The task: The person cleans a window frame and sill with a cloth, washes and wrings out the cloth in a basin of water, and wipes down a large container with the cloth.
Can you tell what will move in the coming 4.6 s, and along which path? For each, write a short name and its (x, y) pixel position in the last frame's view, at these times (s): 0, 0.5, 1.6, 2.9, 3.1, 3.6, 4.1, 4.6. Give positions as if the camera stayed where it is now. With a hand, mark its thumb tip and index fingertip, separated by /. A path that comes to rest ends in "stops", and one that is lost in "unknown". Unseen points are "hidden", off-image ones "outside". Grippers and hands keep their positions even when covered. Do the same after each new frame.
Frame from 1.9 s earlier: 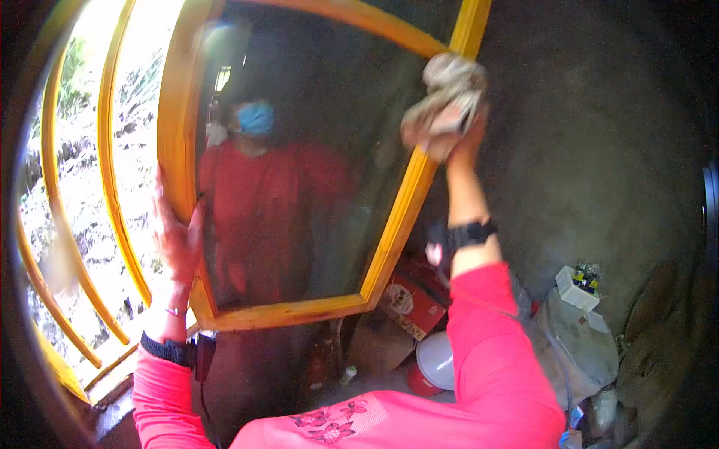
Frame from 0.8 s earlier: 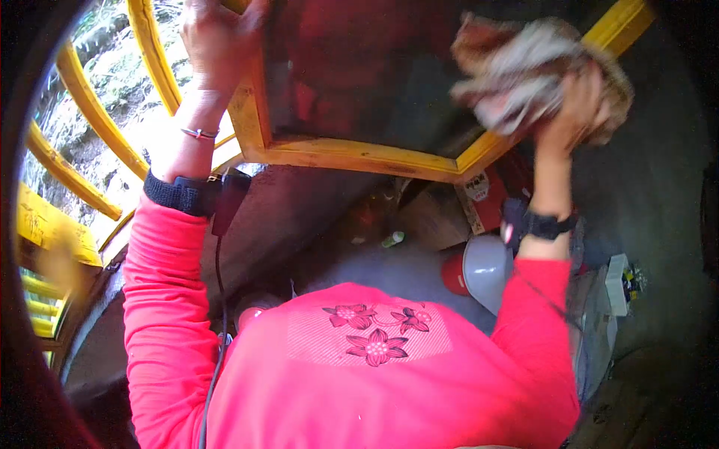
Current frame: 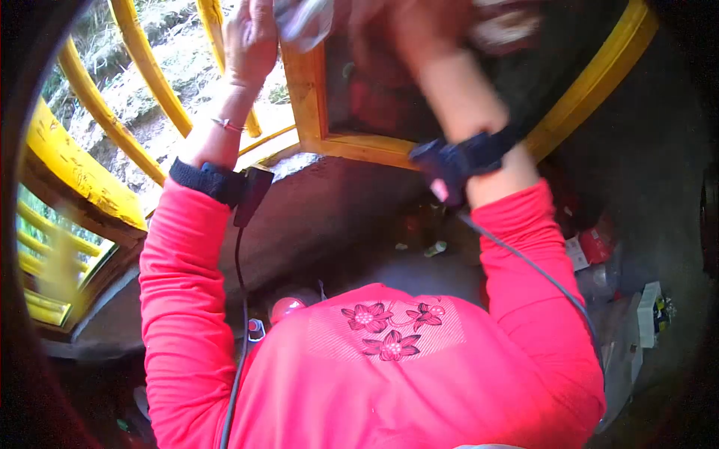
grey-white cleaning cloth: (388, 20) (406, 156) (415, 176) (490, 190) (500, 206) (473, 188) (504, 203) (619, 158)
wooden window sash with glass pane: (421, 67) (455, 76) (431, 88) (441, 65) (440, 65) (438, 67) (427, 67) (433, 68)
left hand: (249, 30)/outside outside outside outside outside outside outside outside
right hand: (380, 21)/outside (404, 168)/(394, 154) (395, 188)/(388, 180) (493, 177)/(504, 171) (522, 210)/(516, 188) (482, 197)/(484, 181) (507, 185)/(506, 183) (498, 154)/(498, 152)

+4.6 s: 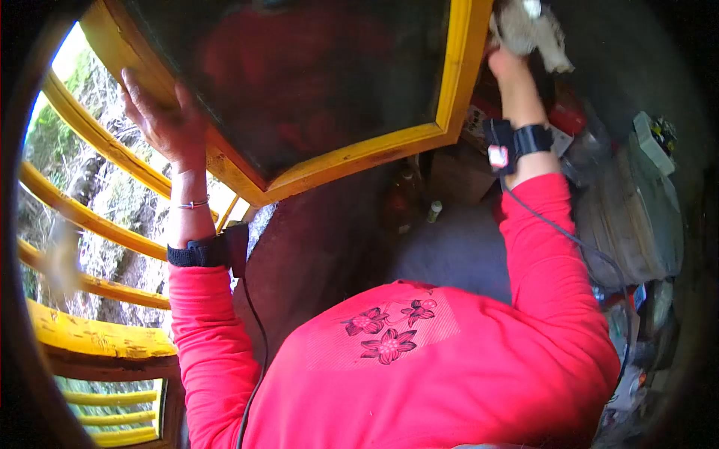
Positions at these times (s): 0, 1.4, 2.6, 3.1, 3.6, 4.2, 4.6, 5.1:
grey-white cleaning cloth: (528, 29) (446, 220) (383, 410) (443, 344) (356, 297) (236, 214) (235, 216) (194, 303)
wooden window sash with glass pane: (303, 73) (364, 105) (140, 436) (296, 167) (283, 151) (145, 223) stops
left hand: (184, 77)/(127, 71) (330, 260)/(298, 234) (355, 439)/(300, 444) (470, 350)/(457, 298) (268, 337)/(242, 314) (168, 384)/(156, 375) (172, 377)/(162, 369) (172, 376)/(163, 366)
right hand: (423, 99)/(421, 98) (318, 252)/(298, 242) (369, 406)/(359, 396) (415, 328)/(394, 322) (365, 260)/(324, 276) (224, 221)/(234, 201) (220, 221)/(234, 195) (194, 319)/(192, 308)

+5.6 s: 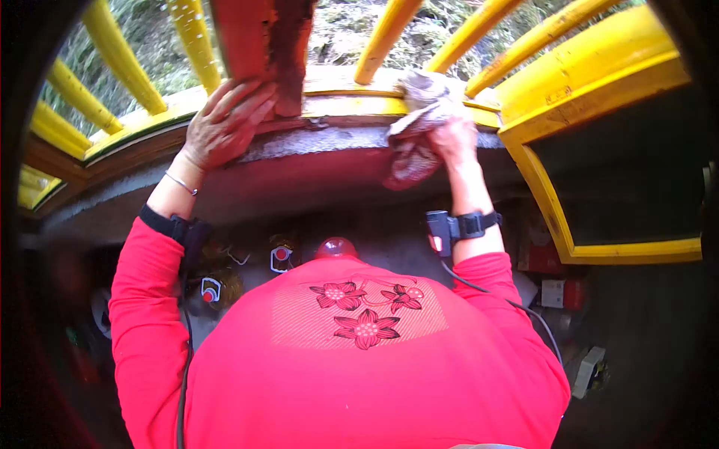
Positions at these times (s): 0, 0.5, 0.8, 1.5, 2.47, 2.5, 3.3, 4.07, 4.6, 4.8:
grey-white cleaning cloth: (422, 121) (333, 118) (334, 127) (323, 133) (479, 109) (478, 108) (479, 126) (482, 122) (477, 125) (456, 139)
right hand: (433, 116)/(434, 105) (311, 126)/(324, 108) (320, 125)/(327, 114) (320, 117)/(320, 105) (490, 99)/(500, 89) (490, 96)/(500, 85) (480, 115)/(491, 98) (486, 111)/(497, 94) (466, 119)/(471, 107) (451, 131)/(455, 122)

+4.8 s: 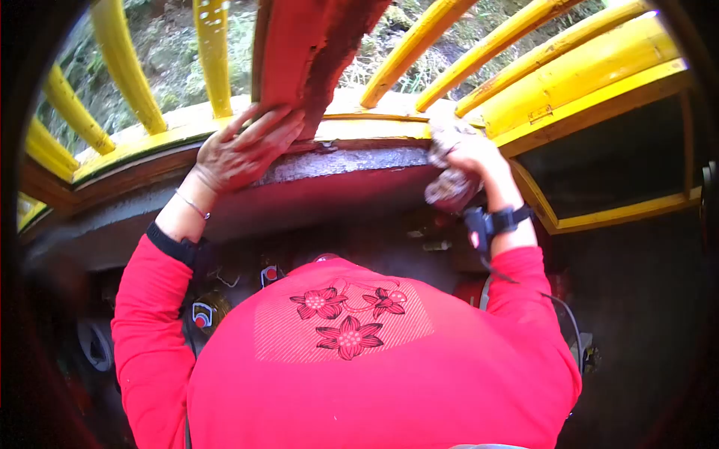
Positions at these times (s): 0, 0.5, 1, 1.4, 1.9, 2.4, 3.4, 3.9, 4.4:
grey-white cleaning cloth: (451, 157) (466, 134) (347, 147) (343, 164) (362, 179) (363, 158) (473, 136) (424, 188) (503, 248)
right hand: (447, 150)/(449, 141) (463, 126)/(465, 112) (342, 152)/(336, 132) (345, 168)/(330, 130) (363, 179)/(347, 142) (365, 155)/(362, 128) (483, 134)/(489, 121) (428, 184)/(436, 163) (523, 250)/(516, 239)

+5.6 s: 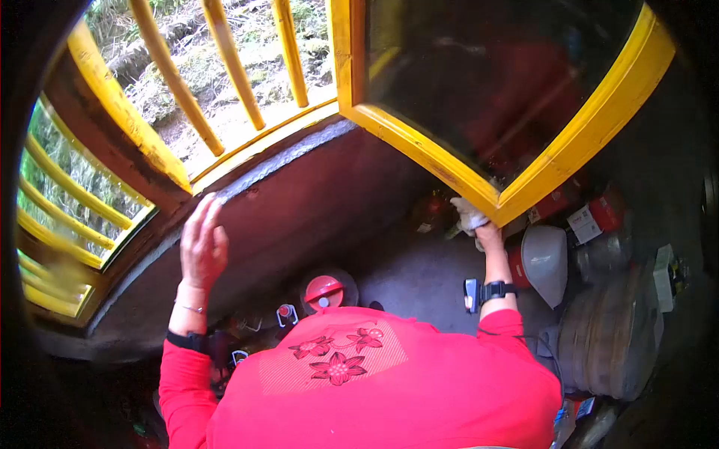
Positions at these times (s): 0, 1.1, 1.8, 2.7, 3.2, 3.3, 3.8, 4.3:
grey-white cleaning cloth: (470, 216) (434, 306) (430, 309) (234, 38) (204, 247) (220, 245) (307, 200) (273, 215)
wooden window sash with glass pane: (494, 79) (211, 160) (221, 124) (244, 90) stops
left hand: (215, 228)/(217, 201) (125, 248)/(69, 250) unknown
right hand: (470, 214)/(481, 197) (434, 301)/(451, 271) (431, 301)/(444, 272) unknown

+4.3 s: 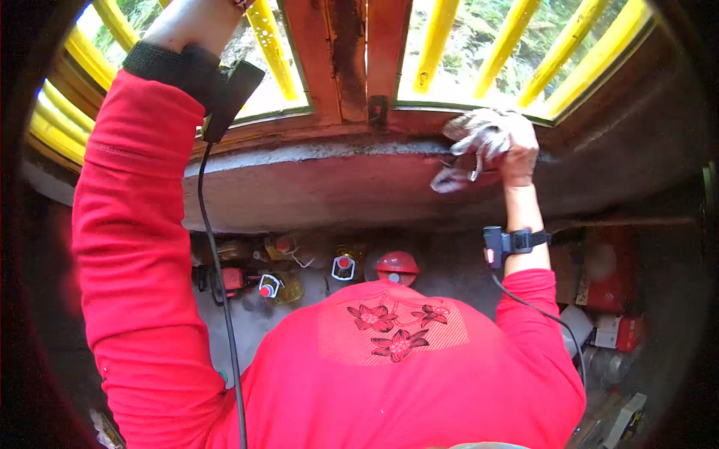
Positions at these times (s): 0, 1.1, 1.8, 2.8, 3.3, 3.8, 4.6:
grey-white cleaning cloth: (481, 144) (578, 110) (562, 85) hidden (423, 77) (369, 118) (301, 157)
right hand: (499, 129)/(497, 115) (595, 98)/(595, 86) (583, 62)/(581, 51) unknown

